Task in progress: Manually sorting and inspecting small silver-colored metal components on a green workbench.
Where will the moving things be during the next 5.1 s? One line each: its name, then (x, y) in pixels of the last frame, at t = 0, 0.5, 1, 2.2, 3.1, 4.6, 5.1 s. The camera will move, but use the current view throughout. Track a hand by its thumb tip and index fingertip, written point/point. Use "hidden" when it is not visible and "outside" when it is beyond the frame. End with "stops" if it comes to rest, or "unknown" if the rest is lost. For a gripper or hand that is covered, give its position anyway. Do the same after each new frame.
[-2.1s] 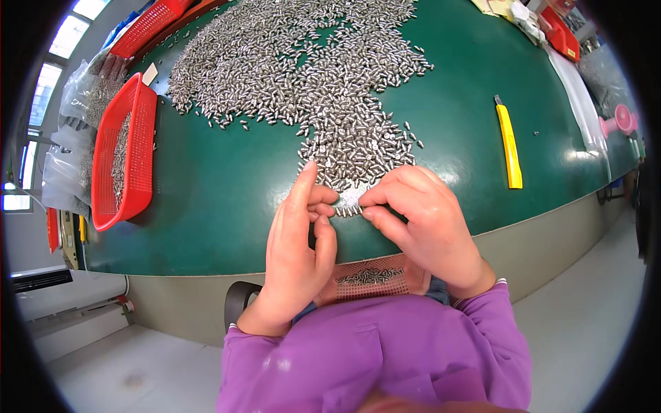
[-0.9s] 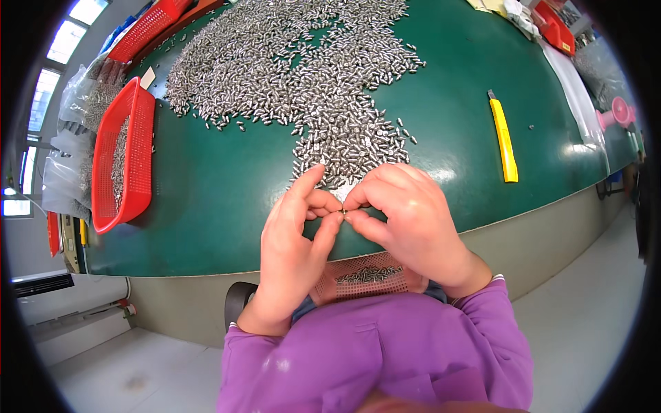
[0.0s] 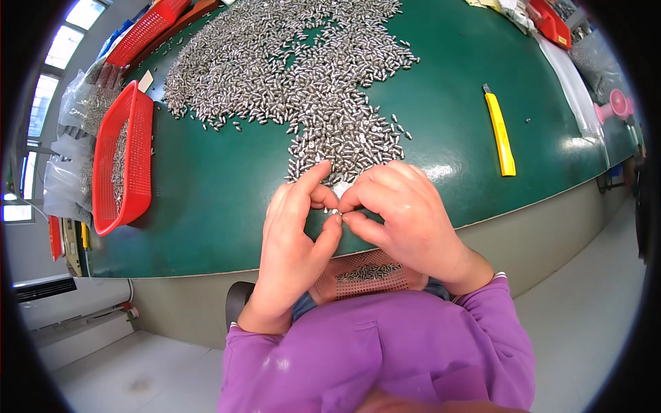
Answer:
bunch of small silver metal pins: (334, 212) (337, 213) (338, 211) (338, 211) (365, 258) hidden hidden
left hand: (332, 218)/(327, 164) (329, 220)/(329, 164) (317, 215)/(316, 166) (317, 219)/(315, 166) (337, 254)/(359, 212) (331, 212)/(327, 161) (328, 218)/(325, 161)
right hand: (353, 216)/(355, 207) (353, 216)/(355, 205) (359, 212)/(358, 200) (361, 212)/(356, 199) (378, 246)/(372, 244) (356, 208)/(359, 203) (359, 209)/(359, 200)

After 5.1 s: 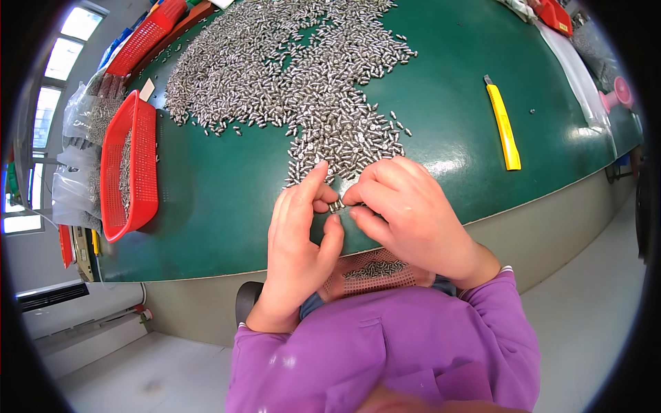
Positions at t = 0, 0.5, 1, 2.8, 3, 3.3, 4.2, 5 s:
right hand: (361, 208)/(360, 200) (360, 207)/(333, 182) (358, 212)/(338, 173) (358, 216)/(361, 207) (358, 218)/(359, 205) (367, 214)/(358, 201) (378, 211)/(367, 200) (364, 200)/(361, 189)

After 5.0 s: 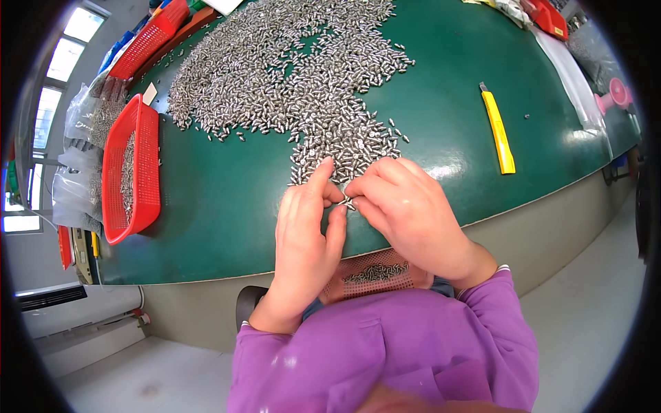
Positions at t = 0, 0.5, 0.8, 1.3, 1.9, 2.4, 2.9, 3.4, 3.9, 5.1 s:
bunch of small silver metal pins: (348, 202) (346, 205) (347, 206) (345, 208) (344, 211) (338, 212) (341, 211) (344, 210) (342, 210) (341, 217)
left hand: (336, 210)/(326, 157) (341, 215)/(332, 161) (341, 216)/(327, 158) (339, 214)/(324, 157) (336, 217)/(321, 164) (328, 223)/(309, 162) (326, 217)/(301, 161) (338, 219)/(319, 162) (335, 218)/(315, 163) (339, 221)/(325, 166)
right hand: (364, 205)/(361, 194) (367, 208)/(362, 197) (367, 208)/(361, 198) (363, 208)/(362, 199) (364, 217)/(368, 208) (352, 222)/(349, 206) (358, 220)/(356, 209) (359, 214)/(364, 203) (358, 214)/(362, 204) (363, 228)/(361, 221)

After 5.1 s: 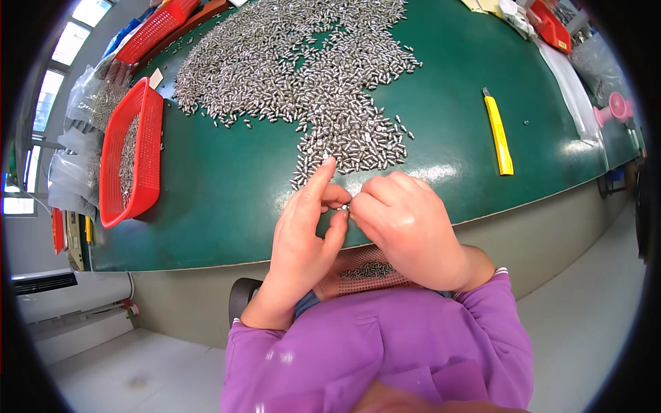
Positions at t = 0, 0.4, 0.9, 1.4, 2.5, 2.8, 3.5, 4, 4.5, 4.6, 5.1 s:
bunch of small silver metal pins: (344, 208) (348, 210) (346, 209) (349, 209) (353, 224) hidden hidden hidden hidden hidden hidden
left hand: (340, 212)/(331, 157) (340, 215)/(338, 161) (338, 216)/(336, 160) (330, 215)/(328, 162) (335, 226)/(343, 170) (329, 225)/(310, 164) (337, 203)/(332, 155) (340, 207)/(341, 158) (335, 204)/(342, 160) (335, 204)/(342, 160) (332, 204)/(330, 154)
right hand: (364, 220)/(363, 213) (369, 215)/(369, 208) (368, 218)/(373, 214) (364, 219)/(363, 206) (366, 231)/(369, 221) (384, 217)/(384, 198) (360, 200)/(356, 180) (369, 199)/(370, 189) (368, 208)/(372, 203) (366, 208)/(369, 203) (358, 209)/(362, 204)

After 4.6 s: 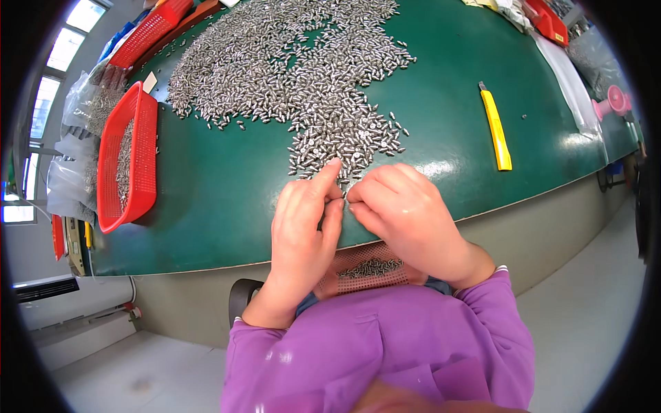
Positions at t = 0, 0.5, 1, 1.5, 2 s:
left hand: (332, 203)/(337, 159) (329, 203)/(324, 152) (329, 205)/(319, 151) (330, 215)/(313, 157) (334, 215)/(331, 159)

